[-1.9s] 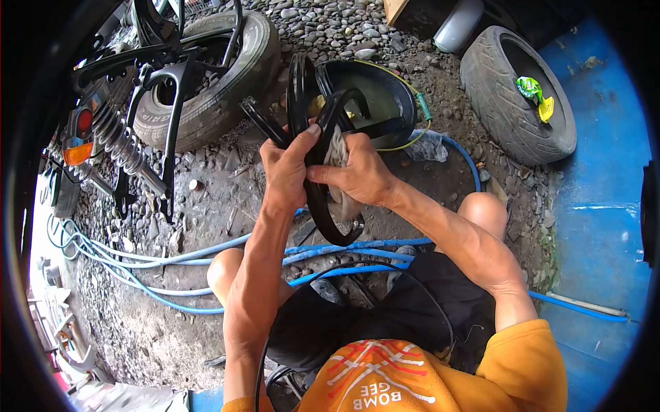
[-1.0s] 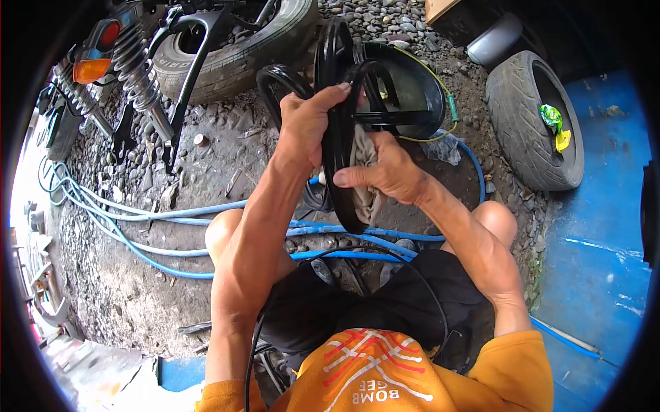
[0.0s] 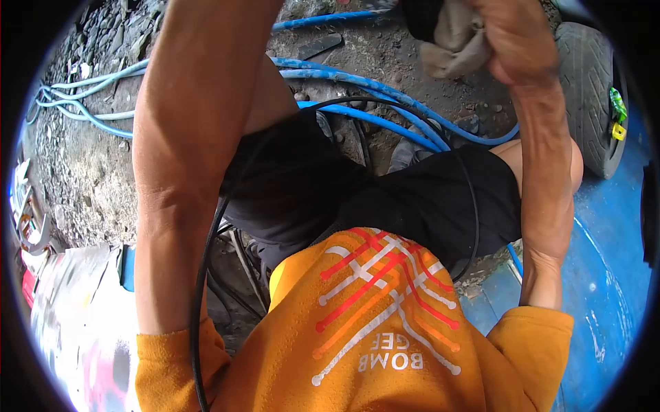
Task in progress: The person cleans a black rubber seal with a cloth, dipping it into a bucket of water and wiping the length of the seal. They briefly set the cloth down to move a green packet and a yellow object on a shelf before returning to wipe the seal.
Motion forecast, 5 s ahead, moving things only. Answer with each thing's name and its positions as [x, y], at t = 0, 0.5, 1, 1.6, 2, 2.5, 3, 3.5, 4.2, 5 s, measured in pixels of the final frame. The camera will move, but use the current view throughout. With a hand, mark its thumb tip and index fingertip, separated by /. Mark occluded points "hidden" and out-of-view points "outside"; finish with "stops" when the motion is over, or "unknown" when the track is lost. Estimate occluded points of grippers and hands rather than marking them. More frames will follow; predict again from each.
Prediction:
grey-beige cloth: hidden hidden outside outside [546, 7] [567, 19] hidden [493, 12] [487, 17] [573, 34]

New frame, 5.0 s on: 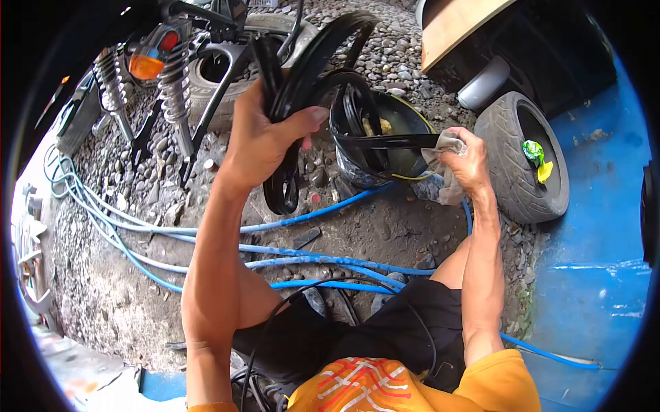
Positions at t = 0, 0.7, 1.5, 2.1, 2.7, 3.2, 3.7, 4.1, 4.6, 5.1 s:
black rubber seal: [291, 103] [306, 115] [345, 142] [345, 150] [322, 147] [317, 132] [320, 112] [334, 112] [335, 116] [352, 134]
grey-beige cloth: [445, 165] [432, 179] [433, 183] [413, 203] [407, 216] [401, 215] [449, 181] [385, 148] [385, 153] [421, 93]
left hand: [325, 111]/[312, 93] [340, 119]/[333, 113] [361, 161]/[356, 150] [357, 159]/[347, 152] [314, 120]/[318, 127] [321, 111]/[330, 109] [335, 114]/[340, 110] [347, 126]/[353, 121] [344, 139]/[348, 124] [361, 163]/[361, 124]
right hand: [441, 154]/[443, 136] [424, 167]/[430, 157] [428, 183]/[427, 167] [415, 207]/[405, 194] [417, 223]/[404, 210] [410, 219]/[405, 202] [444, 179]/[429, 159] [381, 153]/[387, 144] [385, 144]/[386, 138] [421, 87]/[421, 77]

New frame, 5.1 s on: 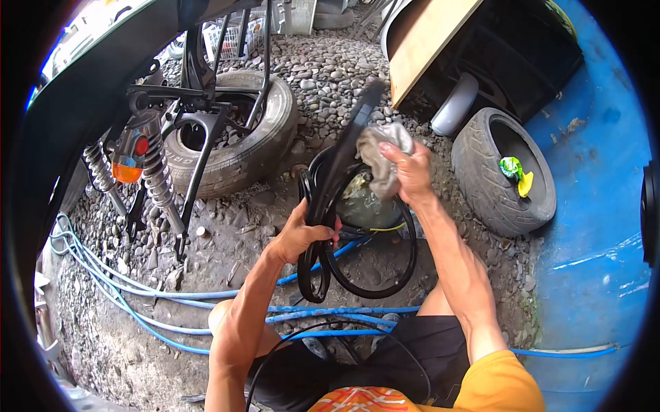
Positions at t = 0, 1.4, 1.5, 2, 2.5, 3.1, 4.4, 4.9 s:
black rubber seal: [323, 206] [326, 222] [327, 219] [327, 215] [342, 223] [337, 223] [323, 218] [320, 216]
grey-beige cloth: [382, 154] [325, 202] [330, 192] [328, 189] [380, 160] [350, 181] [341, 223] [353, 222]
left hand: [333, 234]/[331, 193] [333, 244]/[335, 225] [336, 246]/[338, 228] [335, 237]/[338, 219] [346, 246]/[350, 223] [347, 244]/[347, 229] [329, 200]/[313, 196] [329, 195]/[326, 198]
right hand: [381, 149]/[380, 138] [329, 214]/[325, 202] [333, 203]/[329, 191] [332, 217]/[330, 207] [374, 167]/[379, 163] [363, 190]/[363, 180] [335, 240]/[341, 220] [346, 230]/[341, 211]

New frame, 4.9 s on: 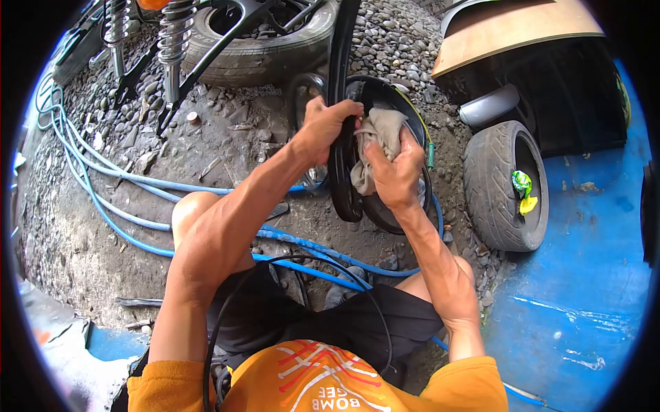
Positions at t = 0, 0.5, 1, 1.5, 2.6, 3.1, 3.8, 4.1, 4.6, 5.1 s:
black rubber seal: [340, 124] [315, 102] [328, 93] [370, 119] [371, 112] [370, 118] [375, 132] [370, 134] [367, 122] [379, 132]
grey-beige cloth: [376, 142] [340, 188] [414, 146] [391, 146] [369, 163] [378, 161] [394, 153] [382, 168] [366, 171] [374, 168]
left hand: [360, 105]/[355, 108] [334, 66]/[330, 73] [357, 89]/[352, 87] [381, 136]/[380, 122] [384, 124]/[375, 123] [384, 132]/[382, 125] [385, 144]/[384, 139] [386, 144]/[383, 126] [370, 134]/[368, 115] [381, 145]/[381, 127]
right hand: [366, 147]/[367, 125] [342, 206]/[338, 192] [415, 149]/[411, 133] [395, 125]/[393, 118] [372, 185]/[370, 169] [372, 153]/[372, 145] [398, 133]/[399, 126] [380, 145]/[378, 136] [352, 164]/[355, 154] [385, 144]/[383, 134]

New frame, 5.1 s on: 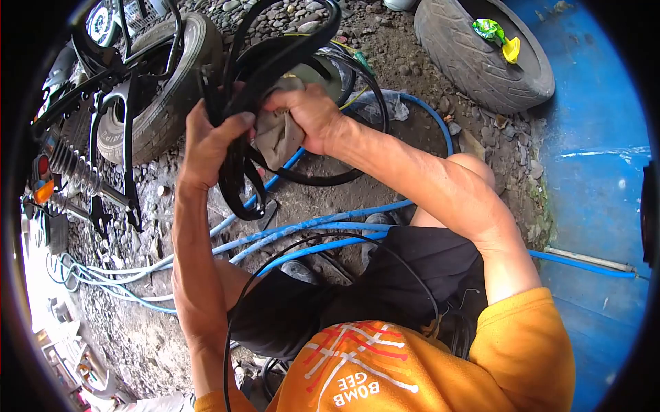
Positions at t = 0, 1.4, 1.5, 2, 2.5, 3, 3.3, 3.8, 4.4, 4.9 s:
black rubber seal: [245, 103] [274, 125] [284, 133] [283, 134] [272, 131] [278, 132] [272, 133] [226, 113] [180, 120] [189, 112]
grey-beige cloth: [278, 132] [317, 92] [328, 81] [329, 72] [314, 102] [320, 92] [314, 95] [310, 73] [324, 84] [287, 93]
left hand: [251, 114]/[248, 95] [285, 149]/[269, 106] [289, 161]/[279, 116] [295, 159]/[283, 108] [298, 145]/[284, 107] [299, 155]/[292, 132] [290, 160]/[285, 144] [249, 131]/[238, 119] [203, 121]/[197, 107] [219, 120]/[214, 105]
right hand: [267, 104]/[261, 96] [298, 66]/[287, 71] [320, 46]/[305, 53] [326, 43]/[320, 45] [284, 83]/[290, 80] [313, 57]/[298, 64] [309, 54]/[286, 66] [303, 32]/[291, 46] [301, 68]/[298, 58] [266, 63]/[270, 48]

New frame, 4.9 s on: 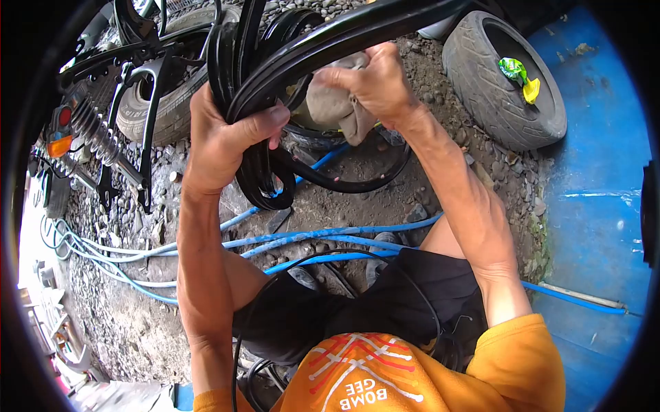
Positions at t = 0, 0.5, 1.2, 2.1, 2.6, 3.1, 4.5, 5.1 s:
black rubber seal: [253, 98] [270, 99] [257, 92] [243, 113] [254, 105] [231, 104] [218, 98] [221, 106]
grey-beige cloth: [338, 103] [352, 82] [308, 103] [363, 79] [326, 140] [411, 116] [351, 94] [402, 98]
left hand: [283, 113]/[278, 98] [295, 110]/[291, 99] [263, 108]/[274, 100] [261, 129]/[263, 102] [261, 111]/[263, 101] [247, 111]/[246, 109] [230, 108]/[227, 112] [235, 106]/[231, 109]
right hand: [324, 70]/[329, 57] [359, 49]/[349, 36] [299, 117]/[311, 101] [338, 60]/[355, 54] [298, 132]/[303, 108] [395, 96]/[393, 96] [343, 81]/[351, 80] [391, 91]/[400, 90]

